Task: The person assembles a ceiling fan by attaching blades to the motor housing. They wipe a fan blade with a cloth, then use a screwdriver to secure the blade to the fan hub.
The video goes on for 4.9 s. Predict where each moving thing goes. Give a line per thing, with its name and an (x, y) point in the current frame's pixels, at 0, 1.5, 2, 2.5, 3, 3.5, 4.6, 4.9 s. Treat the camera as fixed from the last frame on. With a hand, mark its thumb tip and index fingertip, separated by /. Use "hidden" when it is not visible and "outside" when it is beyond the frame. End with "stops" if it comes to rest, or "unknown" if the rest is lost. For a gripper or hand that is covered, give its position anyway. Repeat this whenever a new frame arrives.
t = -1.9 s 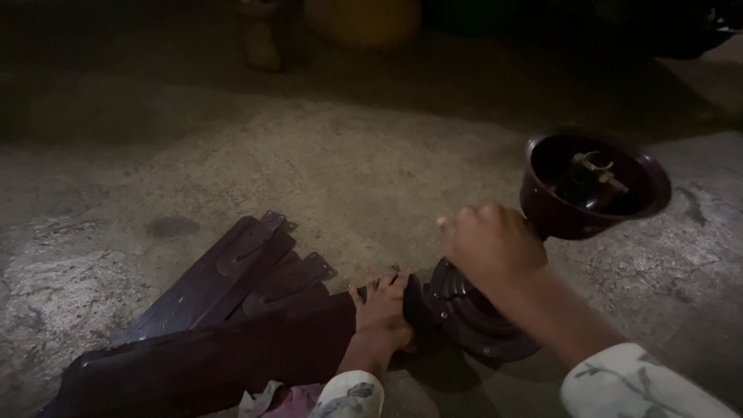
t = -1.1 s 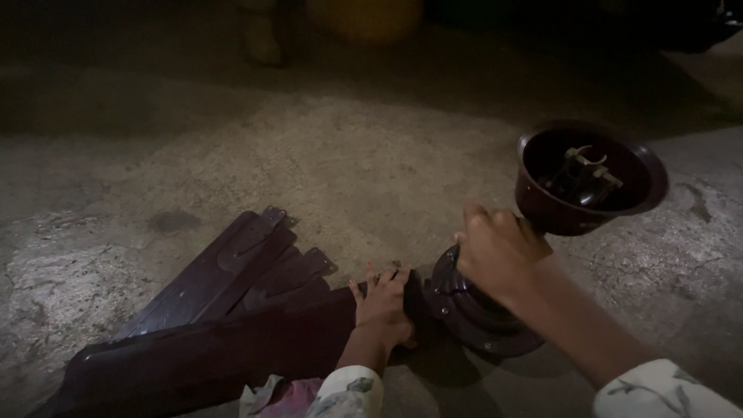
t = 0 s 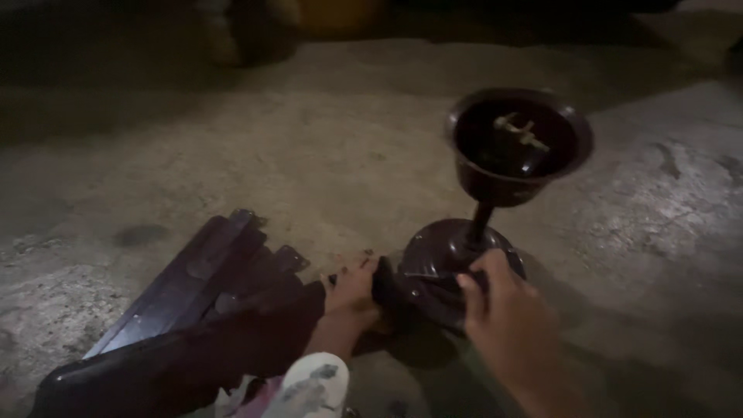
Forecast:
maroon fan motor housing with downrod: (460, 267) (460, 267) (476, 278) (494, 291) (471, 285) (467, 285) (463, 273) (463, 273)
maroon fan blade: (197, 358) (238, 340) (256, 283) (290, 212) (313, 195) (371, 171) (398, 157) (398, 157)
black-handled screwdriver: (460, 279) (560, 319) (566, 338) stops
left hand: (383, 322)/(374, 257) (382, 356)/(378, 263) (372, 329)/(391, 243) (365, 275)/(379, 233) (415, 260)/(405, 261) (413, 249)/(410, 239) (195, 321)/(198, 309) (100, 360)/(95, 352)
right hand: (464, 275)/(479, 271) (590, 326)/(595, 323) (507, 321)/(519, 290) (492, 329)/(521, 325) (474, 331)/(519, 290) (462, 346)/(494, 298) (435, 344)/(454, 304) (307, 393)/(306, 352)

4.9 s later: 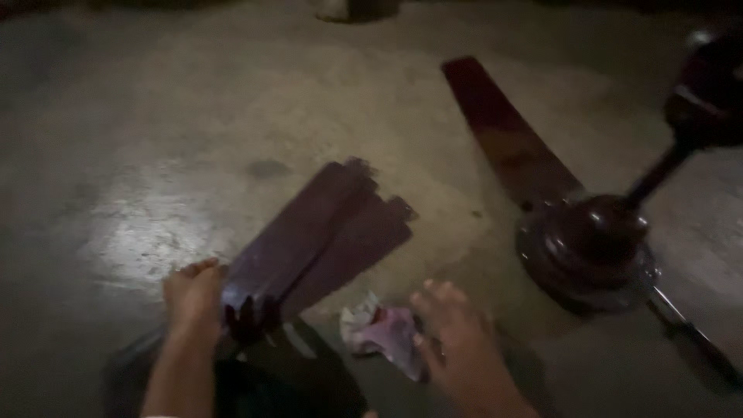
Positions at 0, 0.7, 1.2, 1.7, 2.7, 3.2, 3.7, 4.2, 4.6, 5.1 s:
maroon fan blade: (265, 265) (266, 263) (251, 263) (255, 223) (236, 206) (247, 210) (235, 207) (237, 206) (274, 212) (270, 217)
pink and white cloth: (385, 333) (296, 268) (271, 262) (328, 210) (204, 272) (233, 233) (137, 252) (278, 215) (162, 271) (350, 178)
left hand: (224, 274)/(218, 268) (141, 316)/(91, 346) (123, 335)/(72, 401) (137, 252)/(109, 254) (68, 264)/(106, 235) (95, 266)/(122, 234) (45, 281)/(104, 224) (38, 299)/(107, 242) (72, 286)/(145, 252) (100, 267)/(146, 254)
right hand: (420, 336)/(419, 298) (316, 269)/(300, 255) (284, 260)/(265, 250) (337, 209)/(324, 198) (224, 262)/(189, 256) (262, 248)/(216, 235) (171, 269)/(127, 263) (282, 220)/(269, 208) (183, 295)/(129, 284) (363, 185)/(349, 177)

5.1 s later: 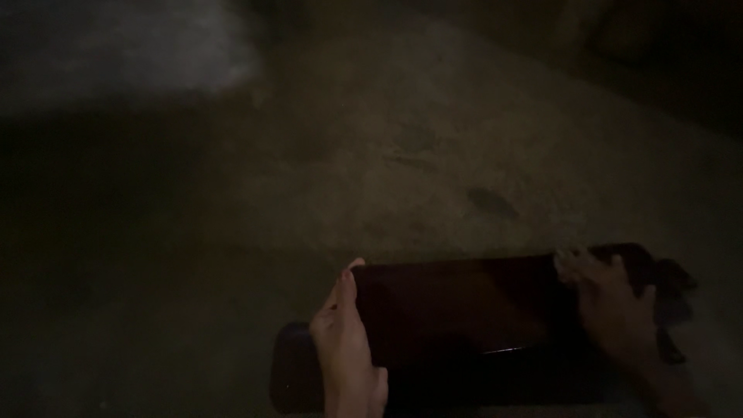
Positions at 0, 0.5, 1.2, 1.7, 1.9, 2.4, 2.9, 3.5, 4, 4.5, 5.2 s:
maroon fan blade: (505, 304) (507, 299) (477, 283) (465, 299) (468, 307) (464, 304) (470, 320) (463, 330) (448, 323) (457, 327) (449, 321)
pink and white cloth: (568, 266) (382, 281) (459, 293) (508, 300) (617, 351) (503, 315) (631, 324) (432, 289) (413, 304) (393, 321) (394, 311)
left hand: (336, 266)/(366, 263) (339, 266)/(364, 268) (270, 282)/(319, 276) (354, 282)/(332, 276) (363, 286)/(336, 273) (356, 293)/(319, 310) (340, 307)/(312, 325) (319, 308)/(307, 310) (321, 305)/(295, 335) (322, 304)/(302, 319) (323, 285)/(301, 307)
right hand: (584, 286)/(570, 266) (395, 303)/(380, 286) (564, 271)/(572, 269) (521, 325)/(505, 293) (583, 373)/(564, 341) (519, 328)/(504, 307) (652, 359)/(627, 329) (449, 311)/(429, 284) (581, 344)/(555, 312) (418, 359)/(389, 330) (423, 337)/(398, 307)

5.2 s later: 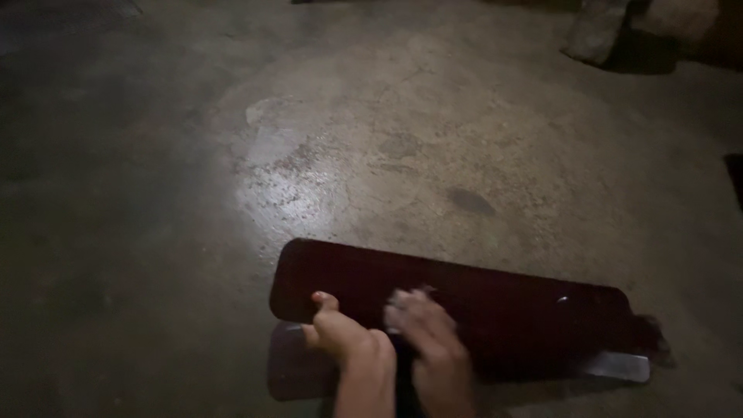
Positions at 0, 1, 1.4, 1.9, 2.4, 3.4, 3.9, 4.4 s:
maroon fan blade: (459, 311) (494, 271) (488, 288) (479, 292) (460, 289) (463, 291) (460, 299) (461, 284)
pink and white cloth: (403, 310) (613, 268) (605, 348) (384, 281) (569, 291) (597, 288) (386, 266) (365, 218)
left hand: (328, 296)/(308, 324) (302, 259)/(354, 234) (330, 241)/(373, 205) (318, 263)/(374, 212) (318, 256)/(359, 216) (298, 252)/(355, 212) (311, 261)/(364, 224) (307, 263)/(356, 229)
right hand: (437, 331)/(407, 305) (618, 318)/(608, 279) (617, 368)/(600, 346) (386, 295)/(392, 256) (572, 305)/(576, 282) (603, 296)/(612, 285) (391, 282)/(390, 250) (379, 247)/(358, 219)

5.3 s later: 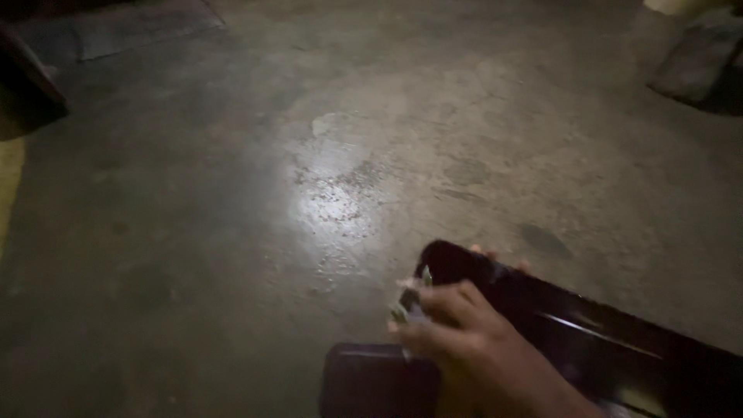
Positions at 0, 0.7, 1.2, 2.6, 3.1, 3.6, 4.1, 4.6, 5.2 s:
maroon fan blade: (575, 346) (615, 376) (633, 388) (615, 376) (607, 373) (611, 381) (602, 372) (625, 382) (630, 391)
pink and white cloth: (411, 309) outside (613, 379) (686, 353) outside (594, 326) (716, 354) (550, 369) (539, 365)
left hand: (394, 309)/(444, 277) (422, 298)/(476, 266) (441, 296)/(479, 277) (422, 292)/(471, 274) (420, 297)/(465, 271) (420, 306)/(457, 278) (416, 303)/(462, 277) (425, 315)/(466, 278) (440, 299)/(476, 265)
right hand: (405, 384)/(386, 342) outside (617, 396)/(620, 400) (689, 372)/(680, 362) outside (610, 351)/(597, 337) (727, 378)/(711, 370) (583, 410)/(540, 382) (550, 417)/(525, 378)

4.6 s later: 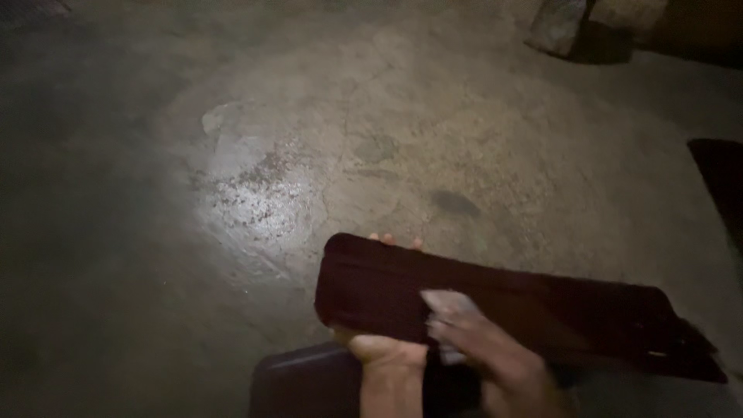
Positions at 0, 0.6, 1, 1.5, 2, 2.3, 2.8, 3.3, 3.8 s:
pink and white cloth: (448, 316) (445, 312) (330, 233) (425, 263) (605, 281) (445, 269) (625, 288) (565, 315) (555, 407)
left hand: (325, 292)/(360, 246) (337, 273)/(369, 231) (330, 277)/(366, 236) (327, 273)/(364, 232) (332, 278)/(360, 239) (340, 277)/(374, 237) (346, 275)/(371, 243) (349, 287)/(370, 249) (326, 301)/(351, 266)
right hand: (478, 345)/(440, 329) (458, 356)/(435, 327) (351, 272)/(314, 238) (468, 300)/(424, 267) (606, 297)/(592, 289) (443, 290)/(428, 272) (640, 317)/(625, 300) (559, 335)/(547, 317) (564, 389)/(546, 376)

